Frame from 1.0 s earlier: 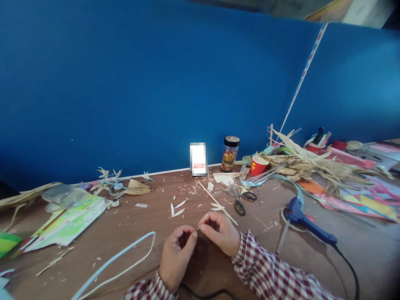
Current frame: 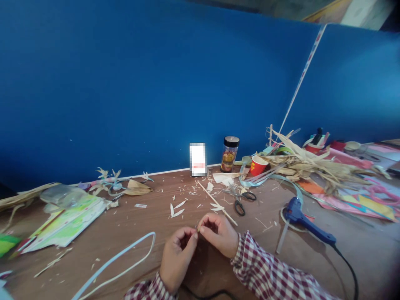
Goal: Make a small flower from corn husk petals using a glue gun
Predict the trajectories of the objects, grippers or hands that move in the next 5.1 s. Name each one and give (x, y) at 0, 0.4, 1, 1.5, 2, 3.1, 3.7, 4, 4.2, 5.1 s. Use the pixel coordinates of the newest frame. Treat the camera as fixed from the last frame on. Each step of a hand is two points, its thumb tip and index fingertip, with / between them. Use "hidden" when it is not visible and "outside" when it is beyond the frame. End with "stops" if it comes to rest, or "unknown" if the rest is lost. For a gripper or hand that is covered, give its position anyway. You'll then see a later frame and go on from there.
thin corn husk strip: (198, 229) (199, 231) (198, 227) (199, 226) (200, 232) (191, 218) (191, 218) (190, 218) (191, 218) (182, 217)
black-handled scissors: (240, 198) (240, 198) (240, 198) (240, 198) (240, 198) (240, 198) (241, 196) (245, 183) (246, 183) (198, 227)
left hand: (198, 235)/(199, 236) (199, 235)/(200, 236) (196, 234)/(198, 237) (199, 235)/(199, 238) (200, 238)/(200, 243) (191, 227)/(190, 232) (191, 227)/(191, 232) (191, 226)/(190, 232) (191, 226)/(190, 231) (183, 221)/(183, 222)
right hand: (201, 229)/(200, 233) (201, 230)/(199, 233) (201, 232)/(202, 234) (201, 230)/(201, 234) (203, 221)/(204, 227) (239, 201)/(240, 198) (243, 203)/(245, 205) (247, 187)/(243, 190) (246, 186)/(244, 184) (198, 243)/(197, 232)

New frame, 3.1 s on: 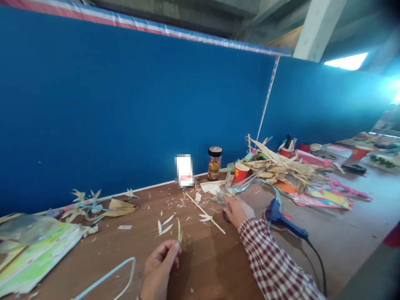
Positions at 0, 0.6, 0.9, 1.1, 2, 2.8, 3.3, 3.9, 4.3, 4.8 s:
thin corn husk strip: (179, 233) (179, 233) (179, 233) (179, 233) (170, 234) (173, 232) (174, 233) (174, 233) (171, 233) (170, 234)
black-handled scissors: (226, 207) (226, 204) (228, 191) (229, 192) (186, 242) (182, 247) stops
left hand: (179, 243)/(179, 248) (179, 243)/(179, 248) (179, 242)/(179, 248) (179, 242)/(179, 247) (171, 238)/(171, 238) (174, 239)/(175, 240) (175, 240)/(176, 240) (175, 240)/(176, 241) (173, 238)/(173, 242) (172, 239)/(172, 241)
right hand: (226, 208)/(227, 206) (230, 210)/(232, 212) (232, 195)/(229, 198) (230, 193)/(229, 191) (187, 259)/(186, 246) (182, 266)/(184, 259) (182, 267)/(182, 259) (182, 264)/(183, 258) (183, 259)/(183, 250) (182, 266)/(184, 260)

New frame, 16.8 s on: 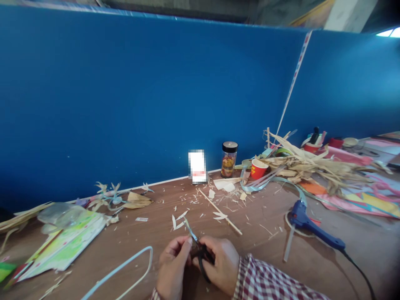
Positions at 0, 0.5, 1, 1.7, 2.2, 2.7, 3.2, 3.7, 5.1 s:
thin corn husk strip: (189, 232) (189, 232) (189, 231) (191, 229) (190, 229) (192, 230) (192, 230) (192, 230) (204, 242)
black-handled scissors: (199, 245) (199, 245) (198, 245) (245, 202) (246, 202) (247, 203) (244, 209) (247, 205) (247, 205)
left hand: (192, 239)/(193, 242) (192, 239)/(194, 242) (192, 239)/(192, 242) (194, 238)/(193, 242) (193, 239)/(192, 242) (194, 239)/(194, 245) (193, 239)/(194, 244) (193, 237)/(194, 245) (204, 246)/(205, 252)
right hand: (197, 261)/(199, 256) (197, 260)/(199, 255) (196, 263)/(200, 252) (243, 214)/(244, 195) (245, 209)/(249, 206) (248, 208)/(251, 208) (248, 212)/(247, 207) (250, 208)/(250, 208) (212, 226)/(213, 233)

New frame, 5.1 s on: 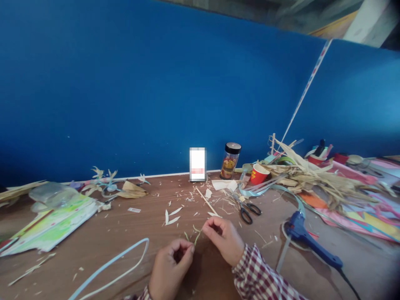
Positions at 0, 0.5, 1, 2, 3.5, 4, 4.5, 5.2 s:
thin corn husk strip: (195, 241) (195, 235) (189, 230) (190, 241) (186, 237) (180, 233) stops
black-handled scissors: (244, 207) (244, 207) (244, 207) (244, 207) (244, 205) (204, 231) (195, 243) (195, 241)
left hand: (194, 246)/(195, 252) (192, 245)/(193, 249) (187, 238)/(188, 245) (187, 241)/(189, 243) (183, 234)/(183, 234) (177, 228)/(178, 230) stops
right hand: (205, 226)/(206, 233) (228, 205)/(229, 199) (207, 230)/(201, 224) (195, 244)/(193, 244) (247, 207)/(246, 208) (207, 236)/(199, 221) (192, 269)/(196, 243) (196, 265)/(200, 250)

